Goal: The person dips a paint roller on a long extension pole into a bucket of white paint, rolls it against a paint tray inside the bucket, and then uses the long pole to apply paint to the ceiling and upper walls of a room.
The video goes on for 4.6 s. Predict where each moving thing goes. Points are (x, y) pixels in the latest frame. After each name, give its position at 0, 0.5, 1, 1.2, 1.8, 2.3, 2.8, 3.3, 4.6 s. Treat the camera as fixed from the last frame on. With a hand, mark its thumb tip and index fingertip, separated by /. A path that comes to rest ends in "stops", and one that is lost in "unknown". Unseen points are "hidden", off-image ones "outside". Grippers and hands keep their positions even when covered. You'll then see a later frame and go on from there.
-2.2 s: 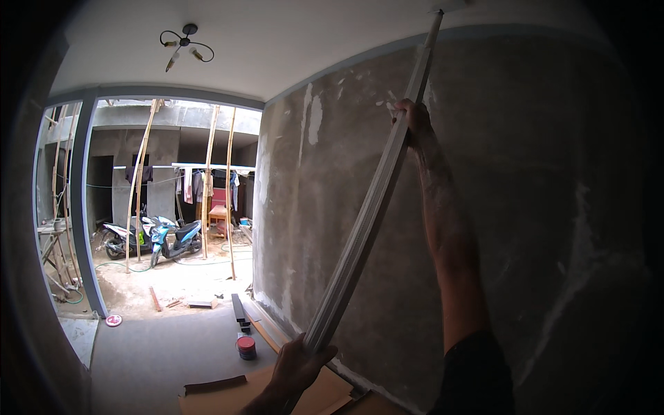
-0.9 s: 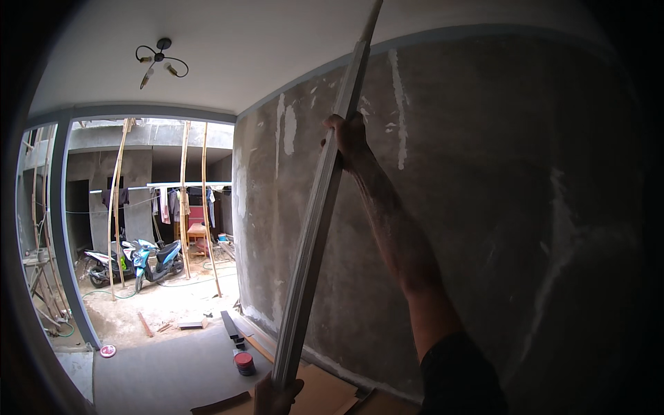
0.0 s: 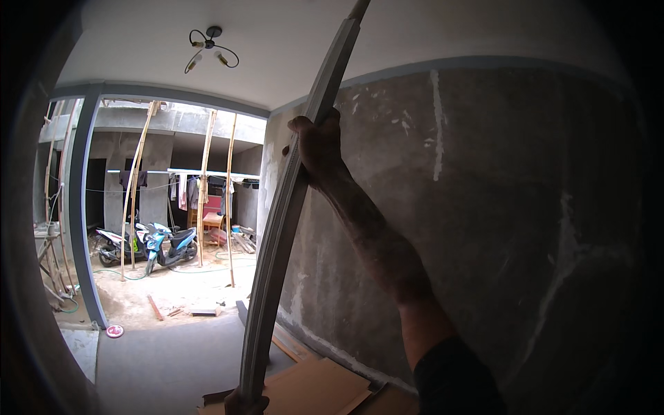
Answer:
paint roller on long metal extension pole: (289, 202) (345, 202) (395, 194) (400, 193) (372, 192) (254, 194) (182, 200) (244, 193) (239, 201)
left hand: (270, 395)/(260, 398) (309, 364)/(301, 359) (366, 317)/(356, 321) (371, 304)/(362, 309) (340, 318)/(331, 318) (235, 361)/(231, 358) (193, 380)/(192, 380) (229, 370)/(226, 369) (231, 388)/(229, 390)
right hand: (297, 119)/(314, 111) (351, 131)/(360, 127) (399, 145)/(403, 142) (405, 143)/(407, 145) (377, 144)/(382, 142) (253, 130)/(272, 122) (171, 134)/(193, 116) (247, 126)/(263, 118) (230, 127)/(250, 118)

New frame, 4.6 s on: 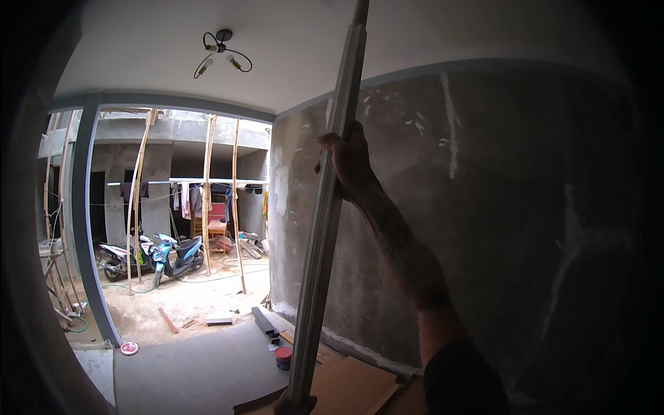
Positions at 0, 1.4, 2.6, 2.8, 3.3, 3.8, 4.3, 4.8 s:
paint roller on long metal extension pole: (328, 211) (482, 219) (547, 205) (545, 205) (535, 205) (537, 205) (546, 205) (553, 207)
left hand: (310, 398)/(306, 400) (430, 350)/(430, 348) (536, 309)/(532, 308) (533, 309)/(528, 309) (529, 306)/(521, 309) (526, 311)/(518, 314) (528, 316)/(524, 316) (536, 314)/(530, 316)
right hand: (321, 136)/(334, 128) (487, 177)/(487, 176) (539, 162)/(537, 163) (539, 163)/(536, 164) (534, 165)/(531, 164) (534, 168)/(531, 165) (544, 170)/(543, 170) (550, 172)/(549, 172)

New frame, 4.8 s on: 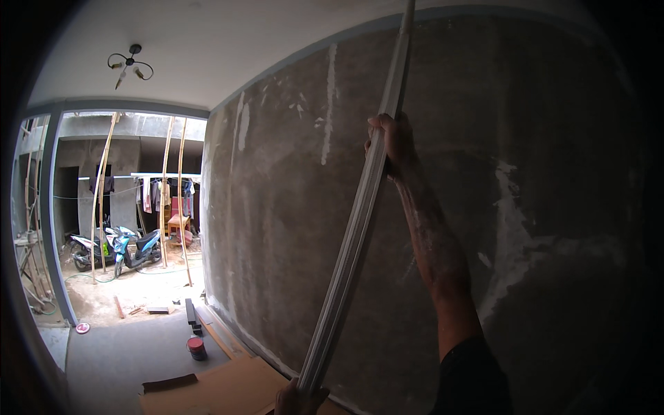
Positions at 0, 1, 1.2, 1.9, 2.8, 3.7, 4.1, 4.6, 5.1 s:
paint roller on long metal extension pole: (367, 192) (410, 200) (416, 200) (431, 201) (434, 217) (308, 199) (290, 194) (286, 193) (283, 197)
left hand: (324, 389)/(317, 386) (365, 391)/(347, 388) (373, 386)/(353, 386) (386, 384)/(370, 381) (387, 396)/(376, 393) (291, 344)/(283, 343) (272, 327)/(266, 327) (270, 323)/(264, 321) (267, 324)/(262, 323)
right hand: (371, 121)/(374, 124) (410, 129)/(415, 130) (417, 130)/(421, 131) (430, 136)/(434, 135) (434, 153)/(433, 144) (313, 149)/(318, 149) (297, 146)/(301, 145) (291, 148)/(297, 147) (288, 155)/(294, 152)

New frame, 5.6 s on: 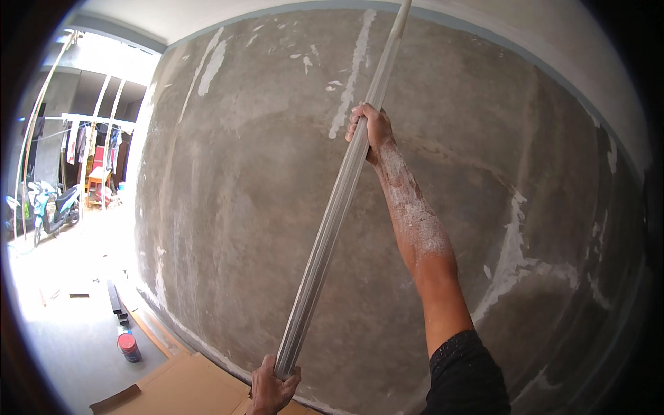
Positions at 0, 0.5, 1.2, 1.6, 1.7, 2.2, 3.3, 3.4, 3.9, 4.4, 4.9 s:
paint roller on long metal extension pole: (347, 179) (355, 201) (481, 285) (521, 284) (527, 278) (524, 240) (506, 223) (506, 222) (499, 220) (474, 209) (456, 201)
left hand: (298, 368)/(281, 367) (309, 376)/(294, 372) (500, 255)/(476, 246) (539, 249)/(534, 243) (544, 235)/(541, 231) (544, 182)/(534, 182) (520, 165)/(511, 164) (521, 164)/(511, 164) (515, 162)/(507, 164) (493, 149)/(485, 154) (480, 144)/(472, 148)
right hand: (355, 108)/(359, 109) (365, 138)/(367, 136) (464, 314)/(482, 294) (485, 402)/(500, 379) outside/(487, 400) (458, 400)/(466, 394) (449, 357)/(451, 356) (450, 357)/(451, 355) (439, 361)/(441, 357) (417, 350)/(421, 351) (395, 350)/(404, 351)

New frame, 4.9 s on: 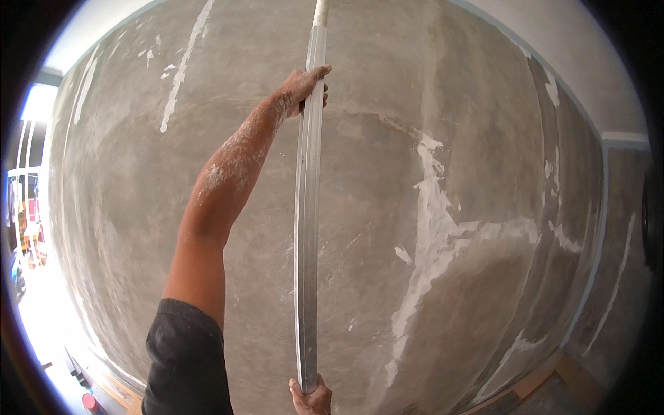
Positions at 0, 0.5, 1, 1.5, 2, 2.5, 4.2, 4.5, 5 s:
paint roller on long metal extension pole: (308, 164) (378, 174) (483, 186) (509, 188) (505, 186) (507, 188) (404, 172) (389, 168) (438, 179)
left hand: (333, 69)/(326, 82) (401, 86)/(388, 93) (492, 103)/(478, 107) (513, 110)/(494, 108) (513, 108)/(498, 111) (515, 111)/(502, 115) (417, 84)/(405, 93) (405, 78)/(396, 89) (452, 97)/(441, 106)
right hand: (294, 381)/(310, 378) (331, 388)/(340, 379) (419, 377)/(422, 373) (459, 368)/(458, 364) (452, 367)/(452, 360) (455, 366)/(455, 360) (365, 375)/(369, 368) (353, 372)/(358, 366) (376, 374)/(381, 368)

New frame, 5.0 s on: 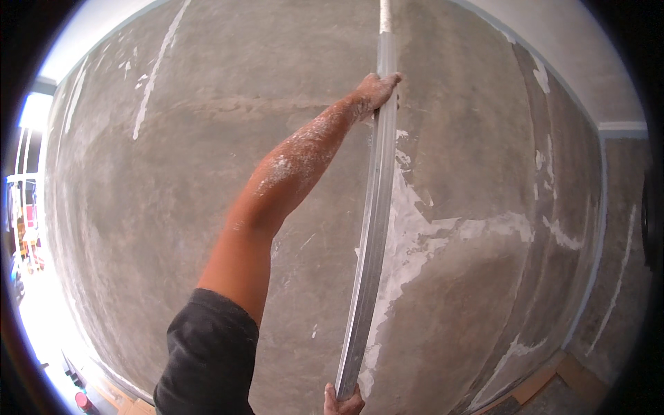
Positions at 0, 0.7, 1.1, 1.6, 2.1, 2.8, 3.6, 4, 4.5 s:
paint roller on long metal extension pole: (382, 169) (327, 161) (268, 157) (345, 160) (460, 178) (534, 184) (512, 181) (499, 179) (477, 172)
left hand: (399, 78)/(391, 90) (348, 65)/(342, 79) (287, 55)/(288, 72) (360, 60)/(351, 73) (469, 91)/(450, 97) (533, 103)/(512, 104) (512, 104)/(490, 107) (503, 89)/(476, 91) (477, 79)/(458, 89)
right hand: (328, 386)/(337, 379) (296, 386)/(309, 379) (273, 385)/(289, 379) (324, 392)/(337, 385) (397, 390)/(405, 384) (472, 380)/(476, 379) (454, 382)/(459, 376) (438, 399)/(442, 389) (412, 396)/(418, 388)

